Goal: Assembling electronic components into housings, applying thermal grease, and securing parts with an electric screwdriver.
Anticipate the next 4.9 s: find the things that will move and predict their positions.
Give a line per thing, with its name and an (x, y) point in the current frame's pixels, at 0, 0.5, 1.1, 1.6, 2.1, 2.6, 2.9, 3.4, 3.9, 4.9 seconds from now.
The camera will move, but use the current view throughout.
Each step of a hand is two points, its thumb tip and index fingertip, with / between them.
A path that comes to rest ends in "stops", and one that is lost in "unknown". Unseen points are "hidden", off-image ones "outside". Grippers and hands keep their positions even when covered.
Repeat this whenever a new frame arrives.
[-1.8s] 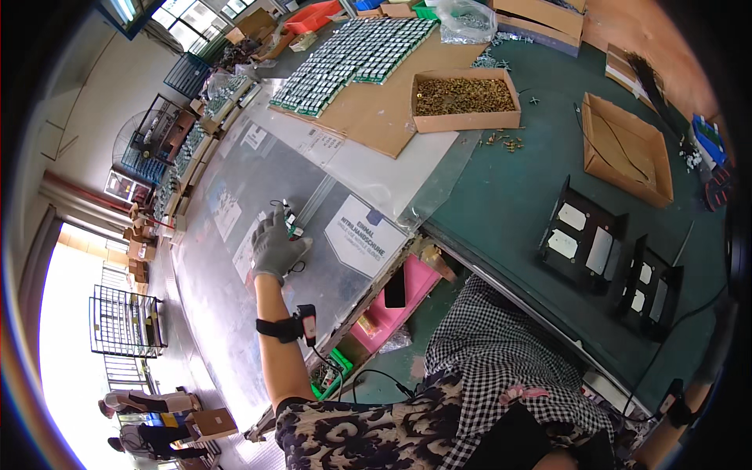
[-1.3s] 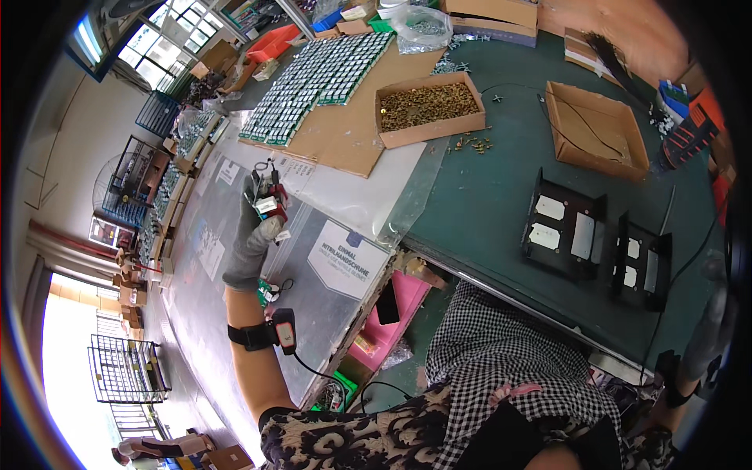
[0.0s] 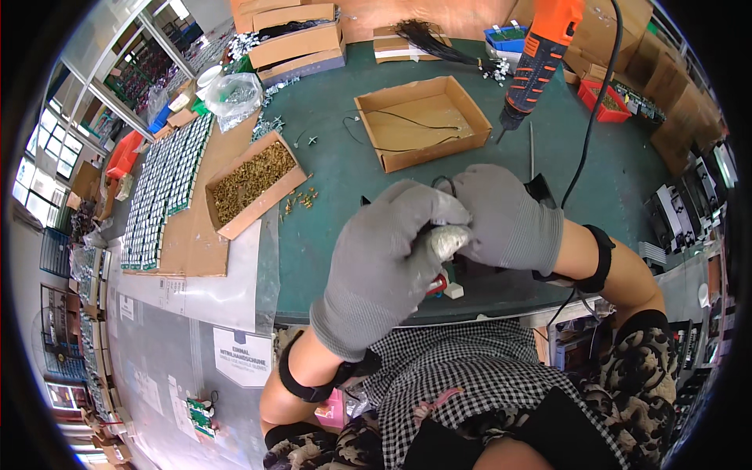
green circuit board with red capacitors: (444, 273) (419, 235) (413, 235) stops
green circuit board with red capacitors: (201, 416) (201, 416) (202, 411) (193, 386) (442, 273) (565, 245) (538, 228) (524, 220) stops
orange and black electric screwdriver: (544, 53) (544, 53) (544, 53) (544, 53) (544, 53) (544, 53) (544, 53) (544, 53) (510, 43) (656, 159)
left hand: (463, 239)/(455, 204) (249, 281)/(237, 254) (226, 416)/(189, 396) (198, 400)/(181, 358) (385, 322)/(400, 227) (575, 221)/(568, 210) (558, 184)/(545, 181) (523, 180)/(516, 169) (315, 147)/(316, 143) (306, 184)/(322, 192)
right hand: (446, 227)/(453, 213) (445, 202)/(445, 195) (455, 198)/(445, 180) (451, 246)/(433, 228) (484, 312)/(486, 286) (564, 277)/(564, 262) (555, 258)/(555, 242) (539, 247)/(540, 232) (483, 50)/(491, 38) (702, 153)/(644, 74)

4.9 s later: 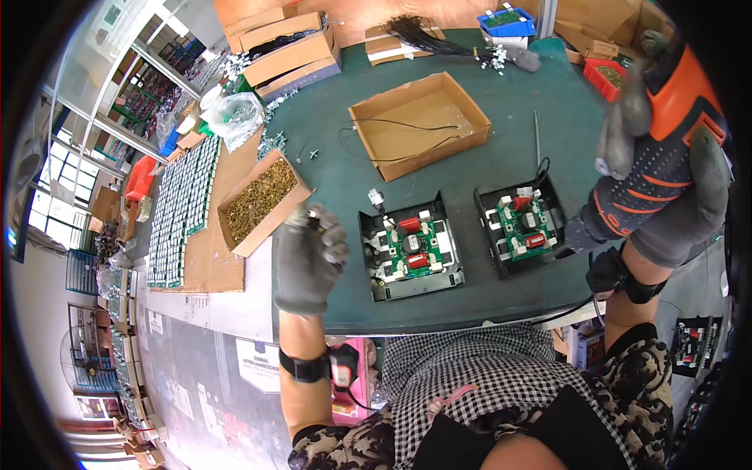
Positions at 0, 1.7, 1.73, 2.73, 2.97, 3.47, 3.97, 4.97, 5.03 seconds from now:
orange and black electric screwdriver: (658, 153) (641, 107) (639, 108) (640, 109) (664, 135) (647, 142) (634, 150) (544, 97) (538, 100)
left hand: (300, 206)/(315, 213) (522, 255)/(494, 194) (521, 257)/(496, 195) (456, 213)/(458, 191) (486, 242)/(483, 207) (498, 259)/(481, 243) (496, 257)/(474, 231) (311, 234)/(281, 215) (304, 234)/(278, 217)
right hand: (713, 143)/(633, 47) (601, 127)/(614, 89) (597, 128)/(610, 89) (599, 122)/(607, 86) (682, 158)/(640, 70) (683, 166)/(595, 51) (619, 130)/(568, 89) (511, 126)/(514, 97) (503, 129)/(508, 96)

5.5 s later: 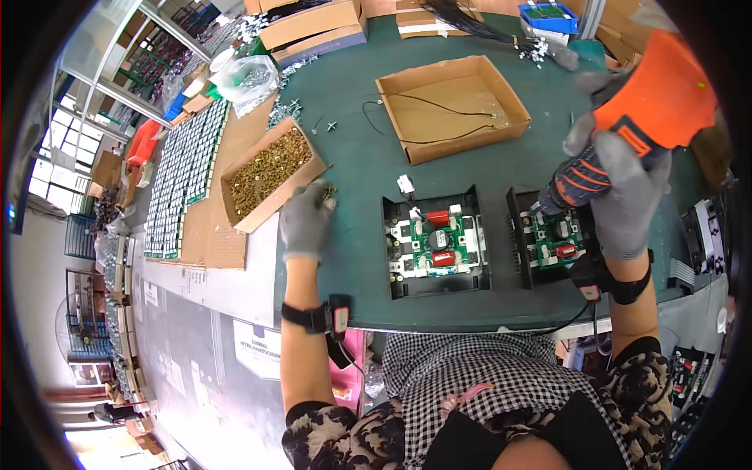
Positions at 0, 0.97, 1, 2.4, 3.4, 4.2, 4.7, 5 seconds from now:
orange and black electric screwdriver: (629, 127) (662, 168) (657, 167) (522, 134) (534, 87) (502, 113) (477, 124) (462, 99)
handful of small brass screws: (328, 193) (334, 214) (337, 215) (392, 247) hidden (380, 249) (376, 253) (352, 238)
left hand: (328, 199)/(324, 185) (324, 202)/(333, 187) (327, 204)/(336, 189) (381, 248)/(405, 238) (435, 277)/(431, 257) (366, 251)/(373, 226) (371, 261)/(380, 232) (358, 240)/(358, 220)
right hand: (600, 138)/(599, 103) (712, 181)/(643, 102) (712, 186)/(638, 88) (643, 140)/outside (485, 111)/(504, 52) (540, 119)/(461, 12) (440, 123)/(401, 42) (441, 102)/(404, 47)

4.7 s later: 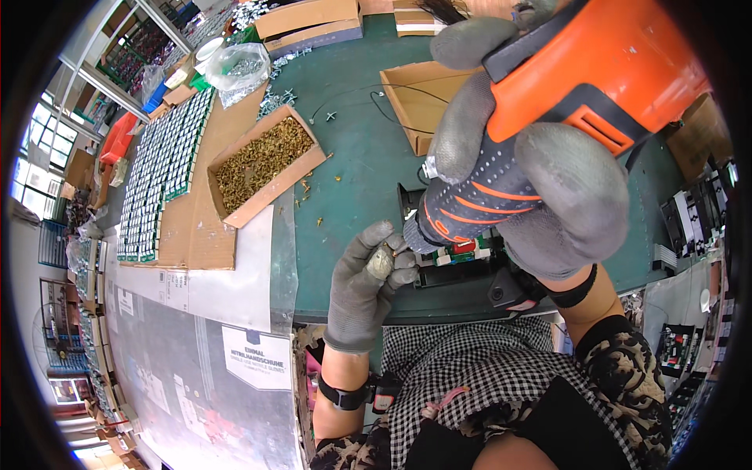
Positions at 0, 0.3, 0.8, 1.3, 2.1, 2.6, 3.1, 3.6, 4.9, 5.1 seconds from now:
orange and black electric screwdriver: (552, 129) (531, 105) (487, 89) (453, 86) (465, 83) (473, 99) (474, 99) (481, 101) (434, 81) (432, 84)
handful of small brass screws: (387, 249) (359, 234) (357, 237) (369, 240) (370, 235) hidden hidden hidden hidden hidden
left hand: (385, 256)/(389, 227) (368, 236)/(364, 215) (354, 242)/(356, 228) (362, 248)/(367, 231) (363, 241)/(373, 227) (446, 273)/(433, 252) (443, 278)/(438, 260) (435, 282)/(438, 259) stops
right hand: (528, 124)/(484, 43) (519, 104)/(478, 47) (427, 117)/(441, 73) (406, 121)/(426, 60) (410, 120)/(420, 63) (434, 126)/(425, 88) (431, 123)/(426, 79) (444, 108)/(421, 58) (396, 124)/(399, 69) (393, 136)/(405, 72)

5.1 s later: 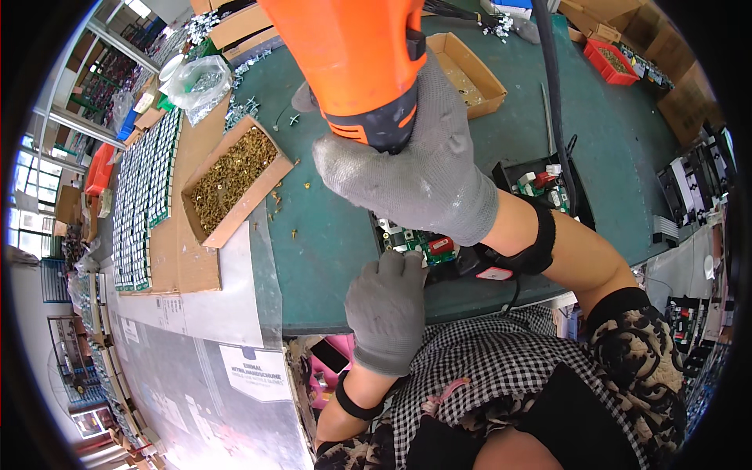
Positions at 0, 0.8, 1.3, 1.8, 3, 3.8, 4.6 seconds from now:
orange and black electric screwdriver: (364, 82) (724, 216) hidden hidden (643, 132) (707, 192) (708, 179)
handful of small brass screws: hidden (500, 248) (533, 242) (535, 232) hidden (529, 236) (523, 228)
left hand: (412, 278)/(414, 257) (498, 249)/(504, 226) (530, 234)/(539, 235) (532, 225)/(540, 229) (530, 231)/(529, 220) (522, 238)/(523, 204) (510, 228)/(519, 190)

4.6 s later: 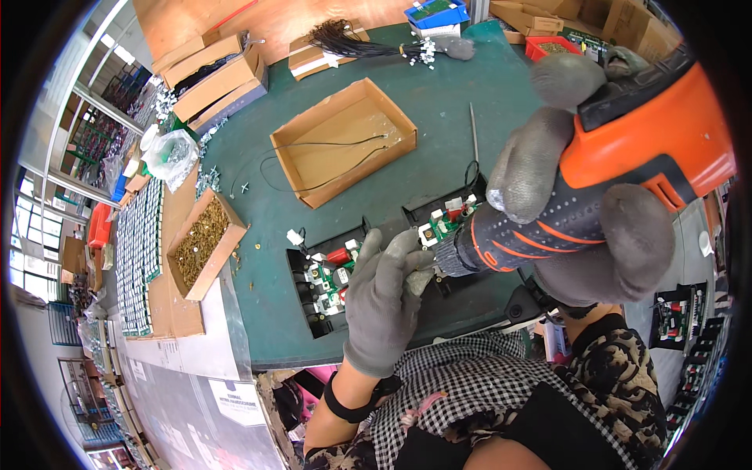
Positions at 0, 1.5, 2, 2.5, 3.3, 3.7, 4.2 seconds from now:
orange and black electric screwdriver: (605, 182) (633, 143) (595, 176) (556, 174) (521, 167) (500, 178) (502, 170)
thin black wire: hidden (351, 144) (416, 213) (420, 232) (383, 200) (359, 180) (359, 180)
left hand: (422, 268)/(415, 234) (340, 151)/(337, 146) (391, 215)/(390, 206) (407, 220)/(401, 216) (412, 215)/(407, 214) (332, 193)/(334, 178) (261, 242)/(257, 236)
right hand: (634, 246)/(589, 81) (617, 145)/(604, 67) (586, 200)/(571, 94) (516, 205)/(537, 119) (450, 208)/(462, 142) (450, 215)/(452, 135) (497, 199)/(453, 89)

